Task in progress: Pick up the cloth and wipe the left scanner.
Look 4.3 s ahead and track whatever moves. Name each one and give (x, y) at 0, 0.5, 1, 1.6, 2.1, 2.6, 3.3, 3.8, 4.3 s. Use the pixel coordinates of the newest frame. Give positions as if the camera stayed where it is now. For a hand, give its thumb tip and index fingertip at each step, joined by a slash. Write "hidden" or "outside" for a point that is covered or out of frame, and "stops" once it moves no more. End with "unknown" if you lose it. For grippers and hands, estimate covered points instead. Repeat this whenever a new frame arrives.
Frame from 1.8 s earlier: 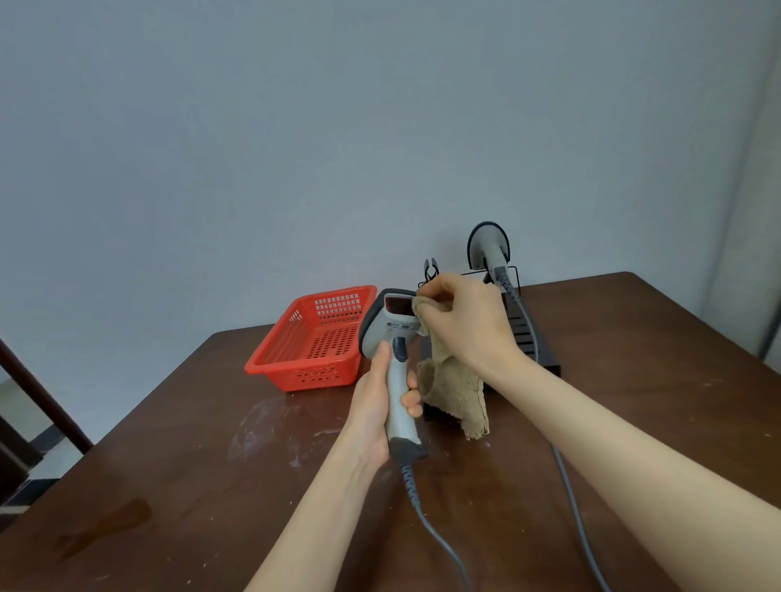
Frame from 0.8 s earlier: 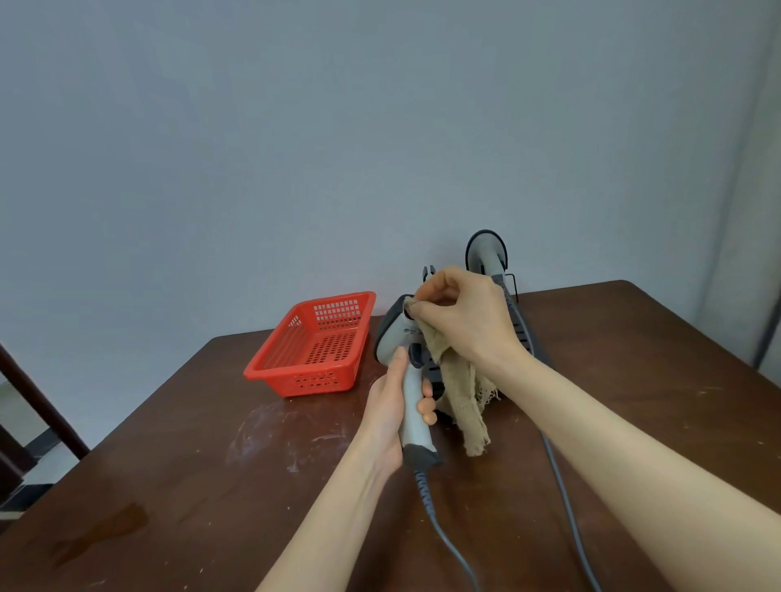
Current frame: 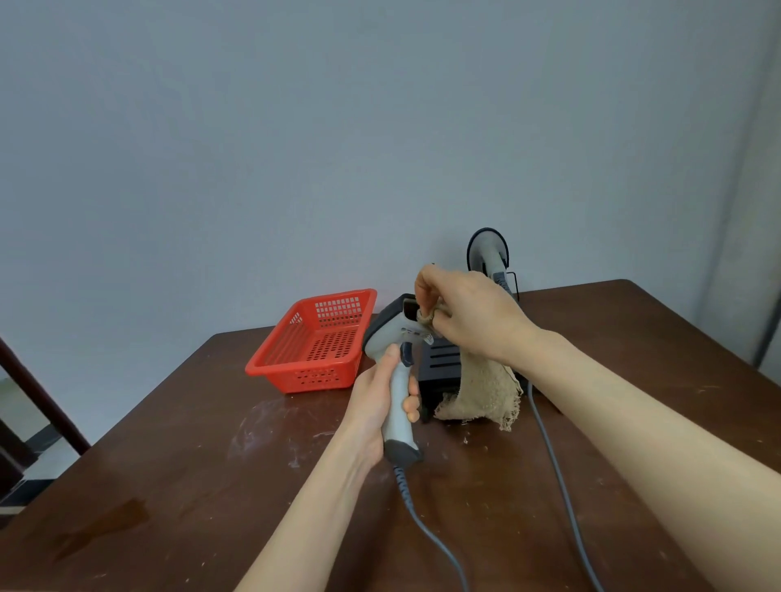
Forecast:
grey corded barcode scanner: (399, 358) (377, 351) (397, 353) (405, 351) (402, 352) (378, 350) (373, 355) (378, 357) (390, 353)
frayed beige cloth: (483, 386) (473, 398) (464, 382) (471, 375) (463, 370) (471, 401) (459, 395) (446, 373) (433, 373)
left hand: (401, 345)/(416, 373) (374, 338)/(394, 358) (399, 340)/(418, 366) (408, 340)/(426, 364) (402, 341)/(421, 364) (376, 337)/(395, 359) (370, 341)/(390, 363) (376, 344)/(396, 367) (392, 340)/(411, 366)
right hand: (442, 309)/(419, 301) (463, 335)/(440, 331) (415, 303)/(417, 304) (417, 297)/(423, 298) (413, 301)/(420, 299) (469, 339)/(445, 342) (435, 333)/(441, 331) (437, 292)/(440, 308) (408, 305)/(427, 330)

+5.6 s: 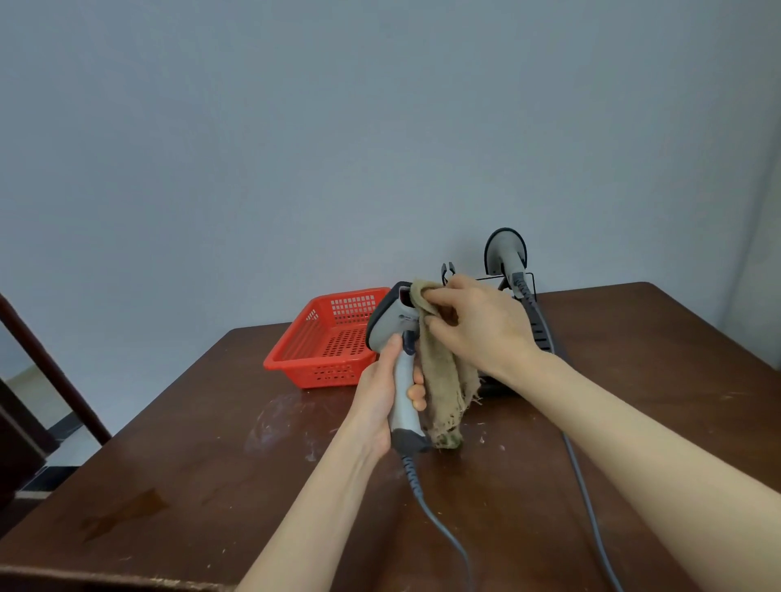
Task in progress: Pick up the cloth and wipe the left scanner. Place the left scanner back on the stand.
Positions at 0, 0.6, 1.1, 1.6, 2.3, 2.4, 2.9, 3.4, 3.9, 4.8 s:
grey corded barcode scanner: (403, 348) (402, 351) (400, 352) (407, 353) (411, 355) (411, 354) (410, 349) (407, 308) (447, 255) (448, 206)
frayed beige cloth: (447, 376) (450, 376) (452, 380) (465, 387) (479, 384) (474, 375) (471, 378) (471, 328) (613, 285) (592, 390)
left hand: (405, 335)/(422, 359) (405, 336)/(419, 372) (402, 338)/(417, 363) (408, 341)/(424, 364) (412, 344)/(428, 369) (414, 343)/(431, 368) (414, 337)/(430, 361) (412, 297)/(423, 325) (452, 263)/(461, 262) (459, 219)/(460, 215)
right hand: (429, 308)/(417, 300) (448, 322)/(450, 325) (459, 313)/(469, 321) (432, 297)/(429, 313) (469, 308)/(463, 328) (457, 296)/(446, 314) (458, 308)/(438, 318) (517, 249)/(486, 235) (642, 219)/(591, 205) (455, 228)/(466, 223)

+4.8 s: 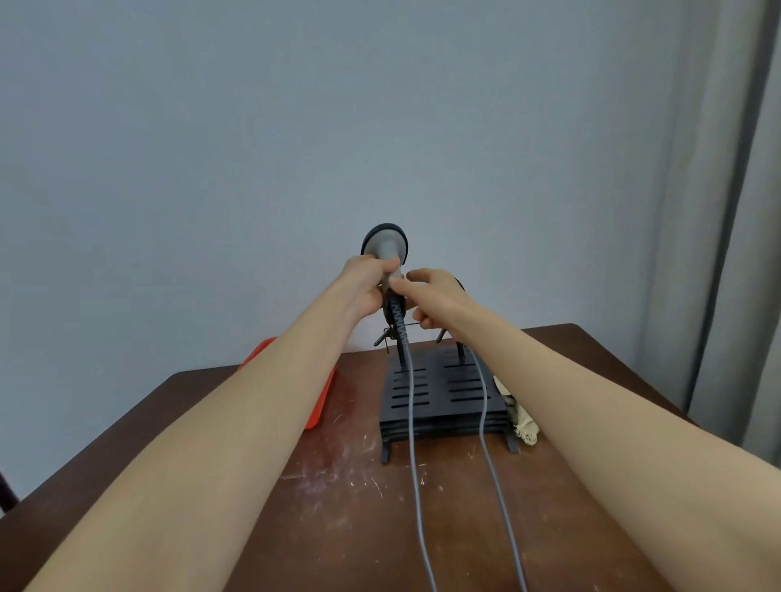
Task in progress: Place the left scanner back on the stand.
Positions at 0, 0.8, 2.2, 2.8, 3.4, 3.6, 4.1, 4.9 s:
grey corded barcode scanner: (388, 258) (395, 264) (396, 297) (394, 298) (397, 305) stops
left hand: (399, 269)/(400, 266) (373, 302)/(370, 290) (405, 348)/(393, 344) (405, 349)/(393, 345) (404, 350)/(393, 343) (407, 350)/(393, 342) (384, 304)/(384, 301) (401, 291)/(383, 281)
right hand: (393, 278)/(406, 273) (386, 281)/(393, 286) (384, 306)/(394, 303) (384, 308)/(391, 302) (389, 318)/(396, 307) (387, 317)/(395, 307) (400, 303)/(398, 316) (452, 287)/(451, 289)

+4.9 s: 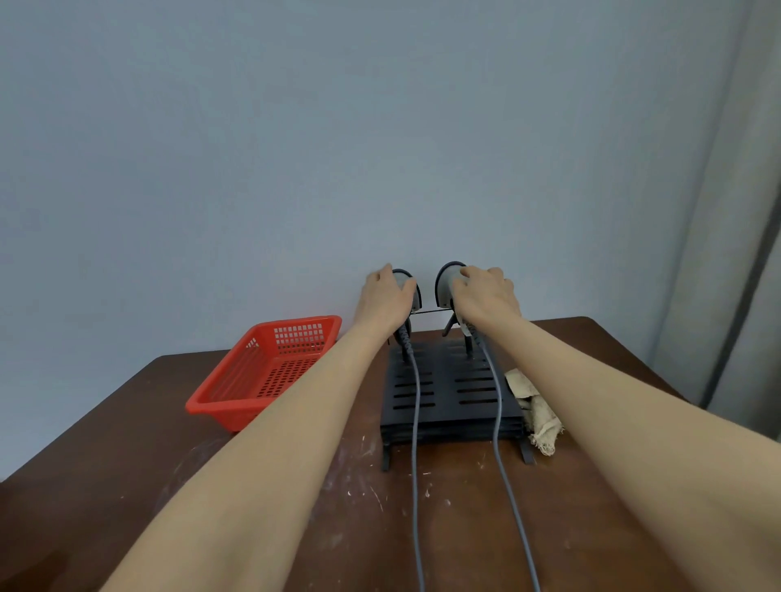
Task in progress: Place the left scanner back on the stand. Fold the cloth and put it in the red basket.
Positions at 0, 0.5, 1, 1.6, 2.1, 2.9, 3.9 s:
frayed beige cloth: (535, 411) (535, 411) (570, 427) (615, 392) (607, 364) (439, 290) (281, 343)
left hand: (408, 279)/(388, 266) (523, 305)/(533, 297) (545, 382)/(550, 351) (556, 317)/(558, 320) (551, 287)/(554, 297) (415, 257)/(438, 294) (283, 324)/(282, 334)
right hand: (467, 278)/(464, 279) (538, 321)/(555, 302) (565, 399)/(572, 382) (587, 319)/(584, 328) (597, 320)/(593, 324) (456, 245)/(427, 270) (300, 330)/(298, 318)

